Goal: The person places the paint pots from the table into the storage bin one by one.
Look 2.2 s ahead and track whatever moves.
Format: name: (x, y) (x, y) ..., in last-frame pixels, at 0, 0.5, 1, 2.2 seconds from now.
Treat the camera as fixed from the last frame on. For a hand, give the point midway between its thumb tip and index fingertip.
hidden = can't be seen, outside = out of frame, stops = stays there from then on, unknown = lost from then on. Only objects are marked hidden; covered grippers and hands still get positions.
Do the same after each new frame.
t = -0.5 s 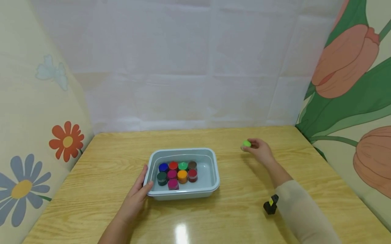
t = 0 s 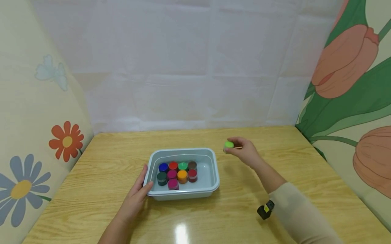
lime green paint pot: (229, 146) (206, 157) (191, 167) (185, 181)
right hand: (213, 144) (190, 155) (175, 165) (169, 181)

